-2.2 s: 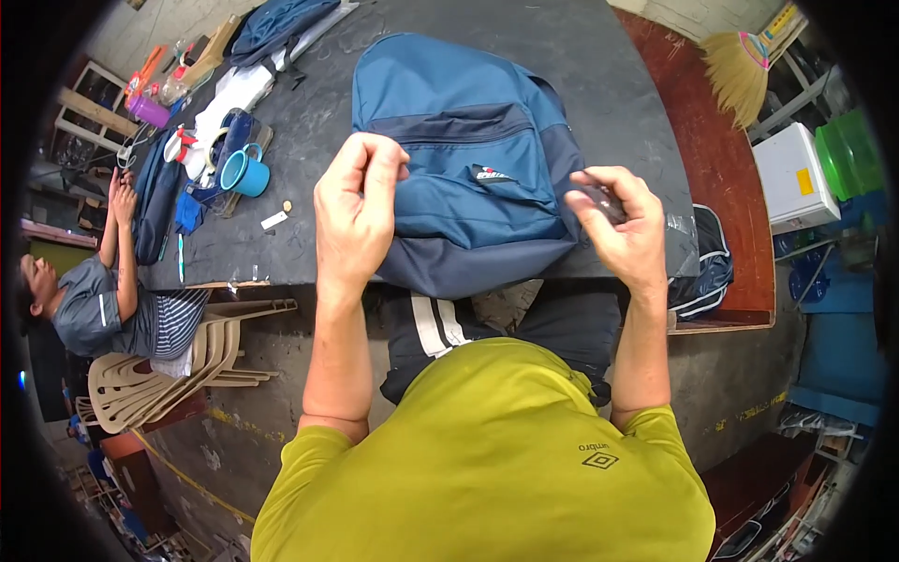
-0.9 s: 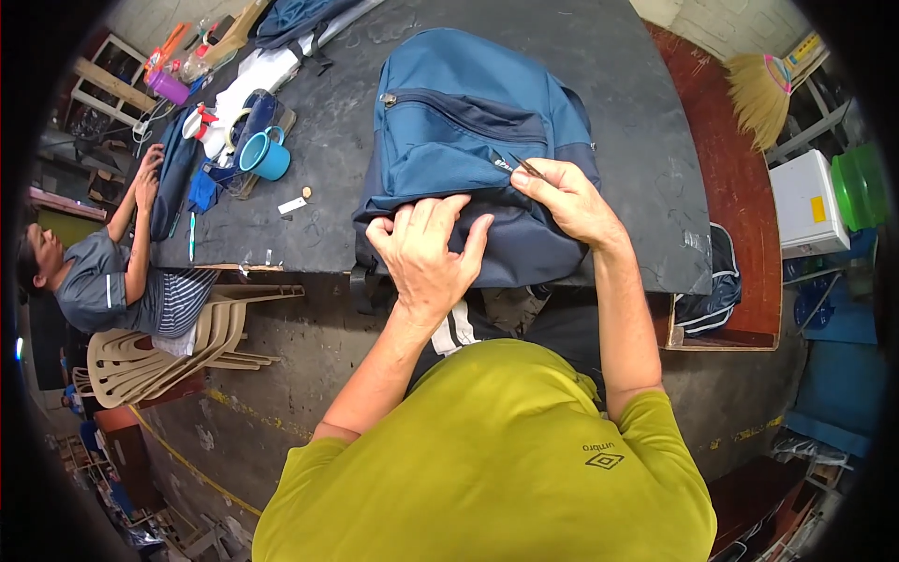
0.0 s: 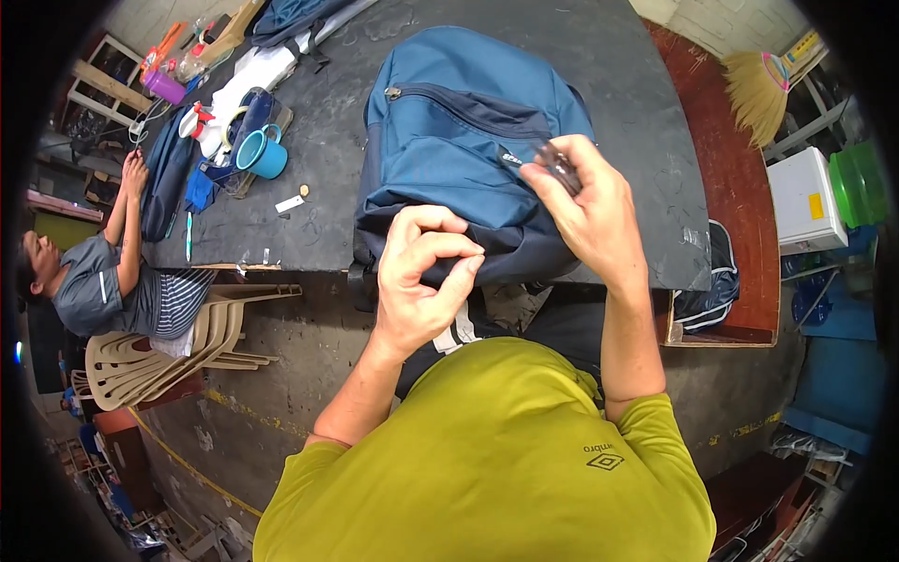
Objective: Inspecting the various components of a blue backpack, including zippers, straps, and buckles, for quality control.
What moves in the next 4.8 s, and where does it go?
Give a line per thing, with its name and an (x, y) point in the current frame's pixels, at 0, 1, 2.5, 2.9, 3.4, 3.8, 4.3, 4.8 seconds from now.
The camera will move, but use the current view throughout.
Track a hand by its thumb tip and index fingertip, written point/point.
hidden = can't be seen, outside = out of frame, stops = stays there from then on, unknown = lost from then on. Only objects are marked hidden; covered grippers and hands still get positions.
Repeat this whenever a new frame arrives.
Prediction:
blue and navy backpack: (475, 155) (490, 126) (493, 141) stops
small dark thread snips: (556, 166) (565, 198) (560, 245) (546, 239) (548, 239) (543, 189) (553, 186) (543, 243)
left hand: (475, 257)/(470, 248) (501, 182)/(497, 164) (507, 231)/(500, 227) (508, 231)/(501, 227) (507, 227)/(497, 229) (452, 190)/(446, 189) (494, 215)/(488, 212) (482, 236)/(473, 234)
right hand: (527, 177)/(542, 169) (548, 175)/(558, 180) (543, 243)/(561, 230) (526, 237)/(543, 221) (530, 226)/(545, 214) (514, 189)/(530, 186) (517, 187)/(522, 196) (524, 243)/(540, 232)

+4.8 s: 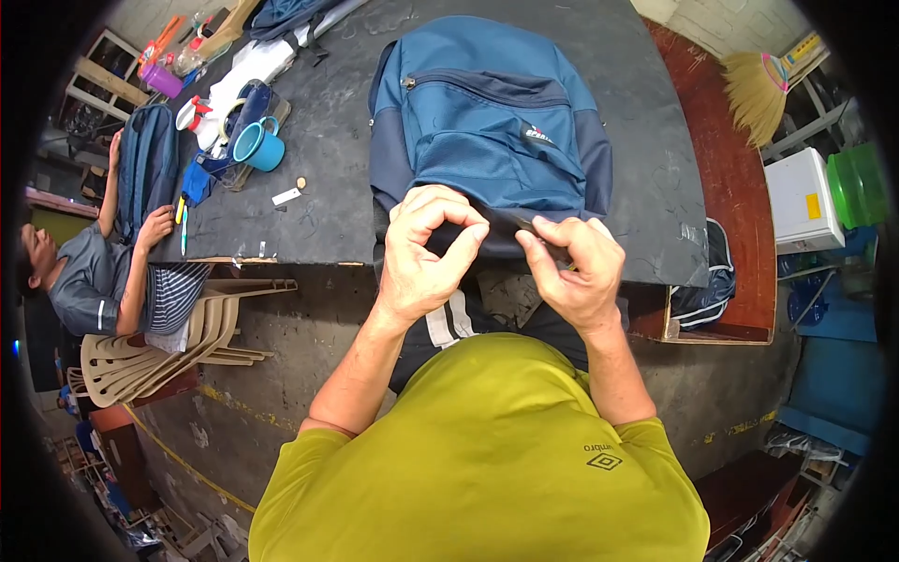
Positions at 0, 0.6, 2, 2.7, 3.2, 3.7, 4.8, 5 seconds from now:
blue and navy backpack: (489, 135) (488, 136) (459, 132) (477, 122) (466, 77) (402, 92) (426, 83) (421, 112)
small dark thread snips: (541, 236) (515, 222) (675, 118) (611, 130) (585, 57) (480, 107) (590, 74) (547, 117)
left hand: (481, 229)/(472, 227) (484, 235)/(476, 229) (359, 92)/(362, 86) (473, 155)/(448, 131) (504, 181)/(494, 182) (361, 150)/(383, 115) (467, 209)/(451, 212) (464, 259)/(445, 261)
right hand: (522, 236)/(538, 225) (509, 224)/(522, 219) (633, 125)/(629, 119) (564, 128)/(573, 141) (556, 56)/(537, 62) (445, 137)/(434, 112) (563, 59)/(545, 70) (515, 114)/(513, 120)

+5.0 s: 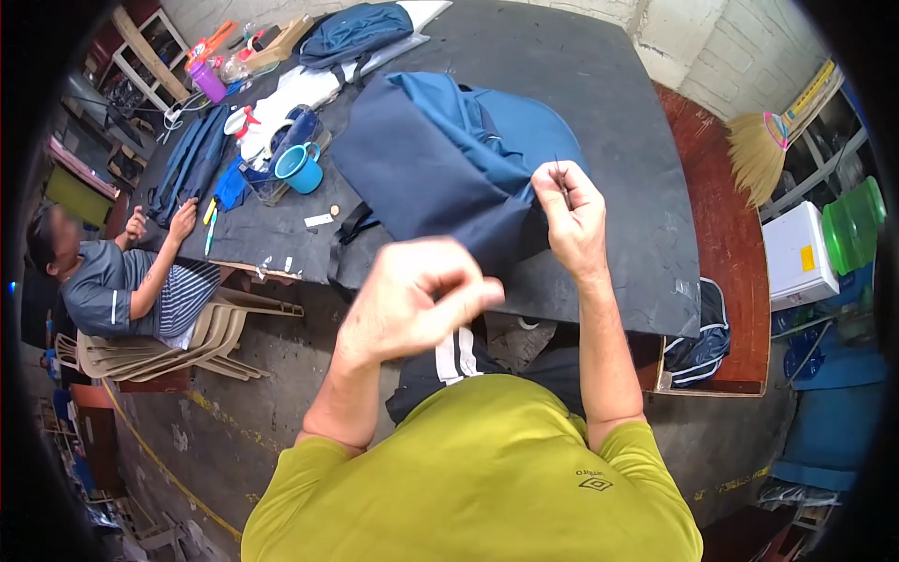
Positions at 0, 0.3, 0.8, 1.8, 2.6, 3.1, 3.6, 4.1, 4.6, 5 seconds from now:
blue and navy backpack: (457, 162) (456, 183) (453, 194) (485, 171) (487, 185) (494, 185) stops
small dark thread snips: (560, 176) (490, 220) (462, 270) (546, 208) (542, 267) (502, 281) (493, 281) (490, 274) (485, 276) (479, 274)
left hand: (482, 290)/(466, 290) (410, 211)/(408, 214) (410, 287)/(398, 280) (497, 230)/(492, 207) (462, 274)/(463, 276) (457, 262)/(459, 265) (455, 264)/(455, 266) (461, 268)/(460, 272) stops
right hand: (535, 171)/(533, 176) (452, 250)/(465, 213) (444, 271)/(454, 257) (514, 207)/(509, 211) (525, 268)/(539, 247) (487, 282)/(505, 270) (482, 280)/(499, 268) (480, 274)/(496, 266) (477, 277)/(493, 270) (476, 279)/(493, 274)

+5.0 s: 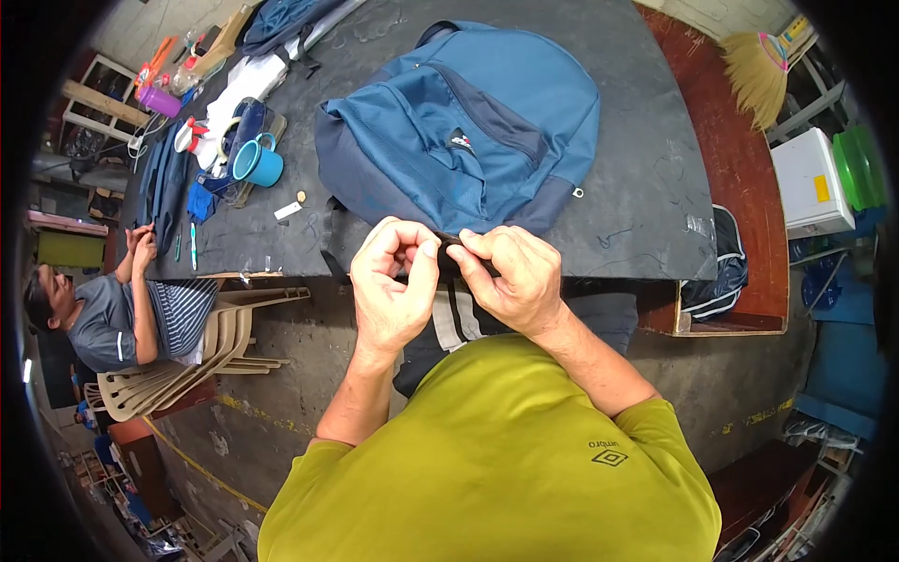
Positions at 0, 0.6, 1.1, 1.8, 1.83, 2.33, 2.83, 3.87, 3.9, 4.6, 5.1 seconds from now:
small dark thread snips: (458, 243) (611, 169) (592, 159) (592, 174) (593, 174) (589, 213) (564, 202) (575, 206) (571, 207) (544, 198) (558, 223)
left hand: (432, 241)/(431, 247) (460, 252)/(468, 217) (402, 200)/(408, 188) (533, 169)/(537, 164) (532, 170)/(534, 167) (511, 180)/(512, 183) (518, 193)/(517, 194) (511, 169)/(510, 179) (511, 170)/(510, 180) (513, 175)/(510, 182) (446, 184)/(428, 172)
right hand: (456, 248)/(473, 242) (582, 161)/(601, 180) (555, 152)/(562, 169) (556, 170)/(574, 190) (556, 170)/(574, 189) (562, 205)/(584, 186) (550, 199)/(566, 183) (544, 197)/(558, 189) (545, 197)/(562, 187) (537, 201)/(551, 193) (524, 217)/(562, 208)

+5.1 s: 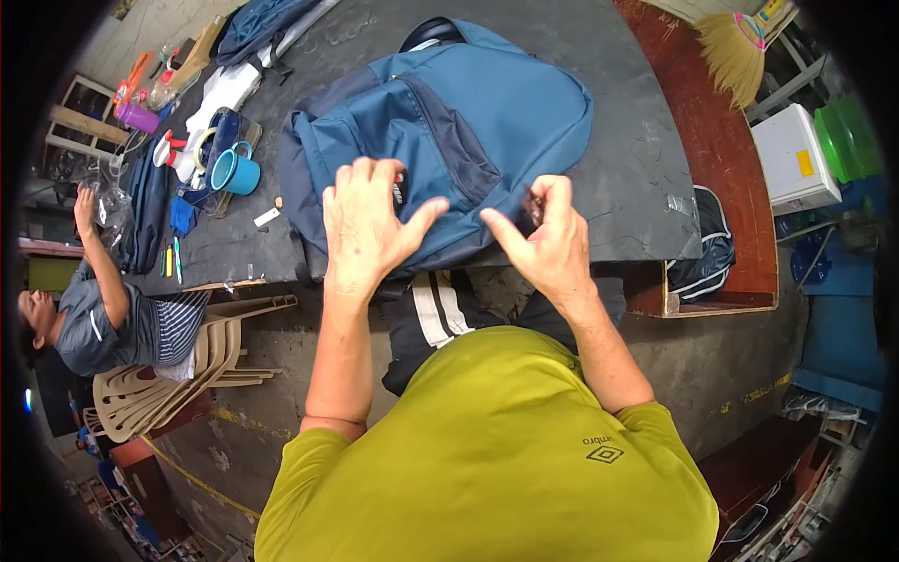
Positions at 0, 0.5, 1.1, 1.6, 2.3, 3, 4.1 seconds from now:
blue and navy backpack: (433, 145) (415, 139) (438, 153) (417, 158) (435, 148) (370, 21) (460, 96)
small dark thread snips: (534, 209) (554, 238) (513, 209) (557, 190) (581, 163) (675, 192) (636, 193)
left hand: (418, 179)/(399, 169) (317, 140)/(323, 148) (345, 163)/(348, 133) (276, 140)/(285, 154) (458, 151)/(430, 98) (211, 21)/(236, 2) (482, 220)/(490, 167)
right hand: (499, 206)/(537, 194) (519, 200)/(541, 218) (489, 196)/(503, 172) (504, 172)/(518, 173) (549, 137)/(550, 147) (665, 161)/(650, 155) (619, 178)/(627, 174)

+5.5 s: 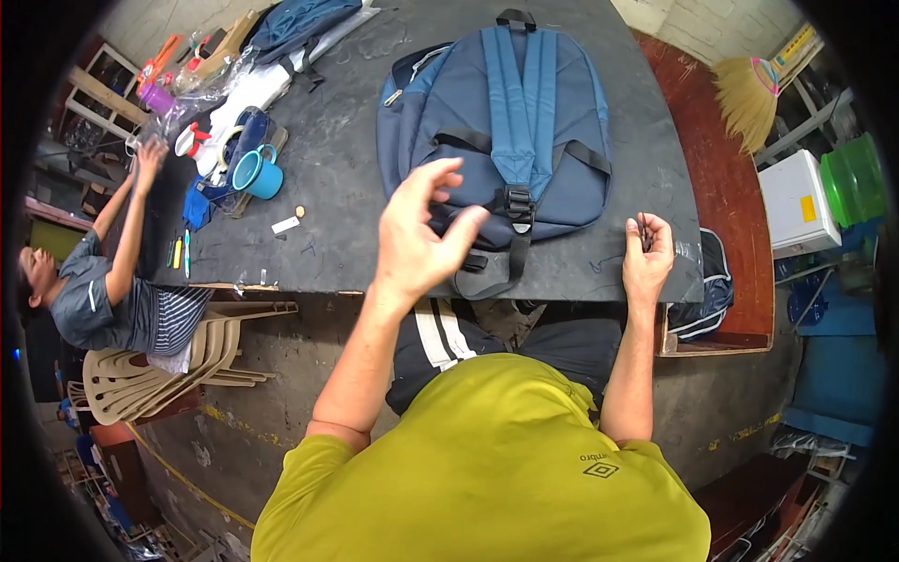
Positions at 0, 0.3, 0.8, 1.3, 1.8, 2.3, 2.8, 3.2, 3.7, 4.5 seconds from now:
blue and navy backpack: (493, 138) (493, 138) (492, 140) (496, 138) (495, 144) (499, 160) (499, 159) (499, 160) (496, 163) (492, 163)
small dark thread snips: (645, 233) (642, 232) (642, 232) (488, 179) (503, 219) (497, 166) (536, 181) (528, 186) (515, 194) (632, 209)
left hand: (477, 210)/(459, 165) (508, 194)/(496, 159) (400, 160)/(433, 173) (419, 172)/(439, 163) (411, 181)/(430, 180) (401, 165)/(405, 131) (479, 175)/(495, 149) (468, 165)/(471, 156) (470, 166)/(470, 159) (519, 284)/(512, 269)
right hand: (629, 220)/(638, 215) (627, 219)/(634, 215) (627, 219)/(635, 214) (475, 180)/(468, 158) (476, 205)/(467, 181) (468, 171)/(474, 168) (512, 177)/(509, 178) (502, 183)/(507, 177) (501, 195)/(516, 178) (606, 196)/(612, 191)

